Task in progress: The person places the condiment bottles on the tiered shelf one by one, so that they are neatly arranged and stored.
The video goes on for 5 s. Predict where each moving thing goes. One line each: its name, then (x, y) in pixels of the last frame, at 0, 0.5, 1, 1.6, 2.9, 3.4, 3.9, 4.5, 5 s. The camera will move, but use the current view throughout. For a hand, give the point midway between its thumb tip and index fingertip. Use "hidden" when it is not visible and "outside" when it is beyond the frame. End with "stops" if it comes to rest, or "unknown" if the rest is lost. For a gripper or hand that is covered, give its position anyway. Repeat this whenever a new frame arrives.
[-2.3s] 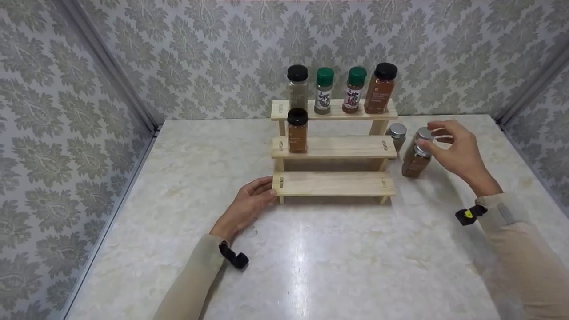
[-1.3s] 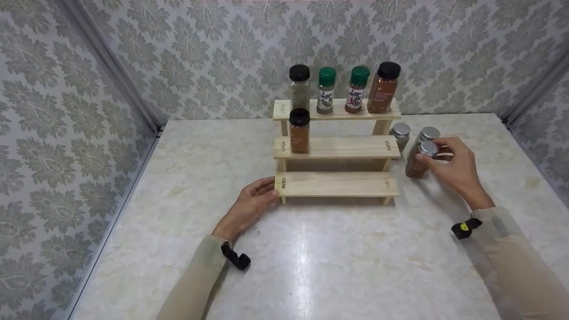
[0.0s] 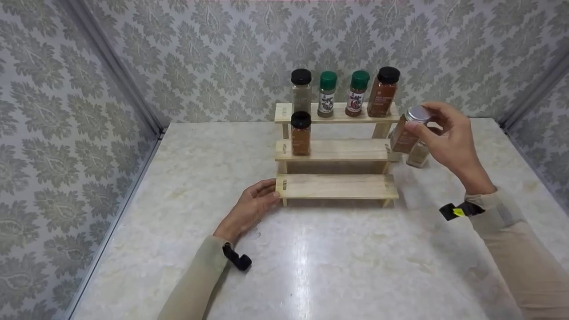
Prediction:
silver-capped jar of brown spice: (408, 131) (375, 121) (352, 123) (333, 130) (327, 133) stops
right hand: (407, 114) (370, 105) (346, 108) (327, 116) (343, 103) (390, 96) (414, 106) (418, 133) (418, 136)

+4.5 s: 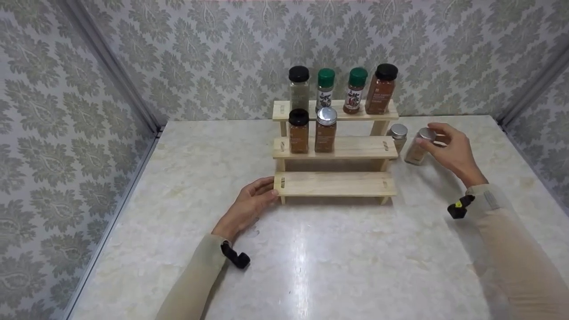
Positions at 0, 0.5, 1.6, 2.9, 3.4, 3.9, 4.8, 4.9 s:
silver-capped jar of cream-colored spice: (420, 147) (420, 147) (426, 126) (360, 131) (354, 131) stops
right hand: (416, 130) (416, 134) (422, 110) (355, 115) (349, 116) (373, 102) (398, 114) (397, 117)

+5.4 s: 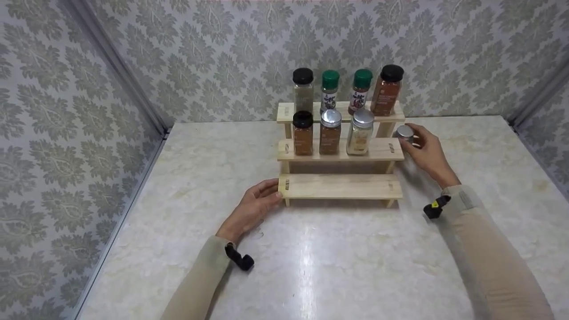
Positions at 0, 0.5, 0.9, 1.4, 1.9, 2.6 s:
silver-capped jar of grayish-beige spice: (403, 139) (404, 139) (412, 135) (422, 125) (413, 123) (393, 129)
right hand: (396, 130) (397, 130) (407, 120) (418, 107) (409, 106) (389, 112)

